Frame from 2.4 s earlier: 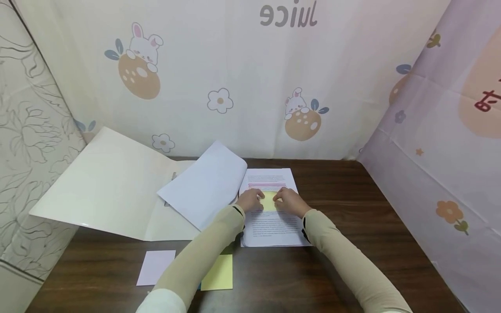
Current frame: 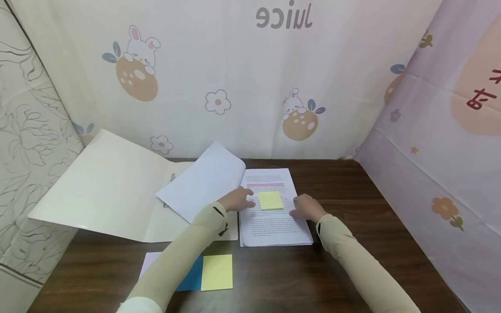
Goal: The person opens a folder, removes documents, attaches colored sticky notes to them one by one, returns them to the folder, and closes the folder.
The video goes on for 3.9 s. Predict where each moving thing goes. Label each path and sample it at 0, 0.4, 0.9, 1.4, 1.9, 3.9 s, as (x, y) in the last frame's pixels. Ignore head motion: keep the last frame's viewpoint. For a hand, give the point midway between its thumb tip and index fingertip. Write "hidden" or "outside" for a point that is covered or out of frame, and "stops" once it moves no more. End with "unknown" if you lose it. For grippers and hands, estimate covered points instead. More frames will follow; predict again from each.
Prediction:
left hand: (261, 200) (241, 188) (207, 179) (183, 181) (174, 185) (239, 196)

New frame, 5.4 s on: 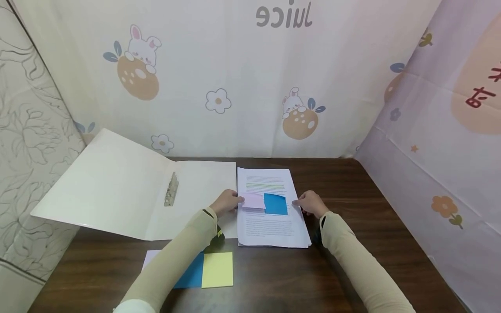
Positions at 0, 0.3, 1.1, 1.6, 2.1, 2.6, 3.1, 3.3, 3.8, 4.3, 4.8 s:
white folder with metal clip: (153, 196) (153, 196) (153, 196) (153, 196) (153, 196) (153, 196) (153, 196) (153, 196) (153, 196) (154, 197) (165, 197)
left hand: (249, 200) (247, 198) (248, 199) (247, 199) (246, 199) (242, 195) (218, 182) (206, 177) (180, 184) (177, 190) (189, 189)
right hand: (304, 205) (304, 205) (302, 202) (300, 200) (296, 200) (297, 196) stops

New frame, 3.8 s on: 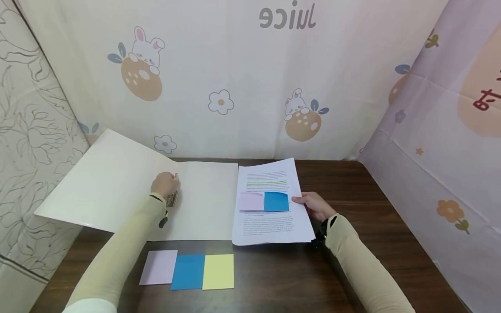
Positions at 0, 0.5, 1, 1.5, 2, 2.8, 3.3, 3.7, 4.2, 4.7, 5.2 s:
white folder with metal clip: (155, 197) (156, 196) (167, 197) (192, 200) (212, 203) stops
left hand: (182, 183) (179, 189) (191, 189) (218, 191) (235, 194) (234, 182) (235, 177) (234, 181) (231, 191) (228, 197) (228, 209)

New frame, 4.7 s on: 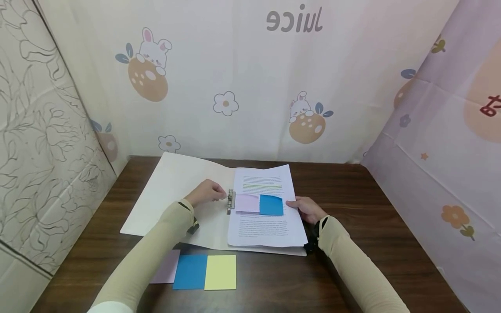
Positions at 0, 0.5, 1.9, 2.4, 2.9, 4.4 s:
left hand: (232, 198) (231, 210) (232, 212) (231, 214) (232, 214) (165, 175)

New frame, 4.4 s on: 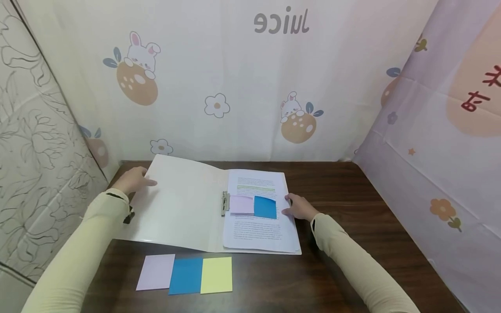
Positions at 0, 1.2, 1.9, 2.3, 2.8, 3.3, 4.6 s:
white folder with metal clip: (210, 207) (208, 204) (211, 203) (221, 206) (254, 201) stops
left hand: (156, 178) (154, 169) (194, 181) (224, 194) (229, 209) (232, 212) (234, 207)
right hand: (292, 205) (292, 204) (292, 203) (294, 201) (296, 193) (295, 193) (284, 208)

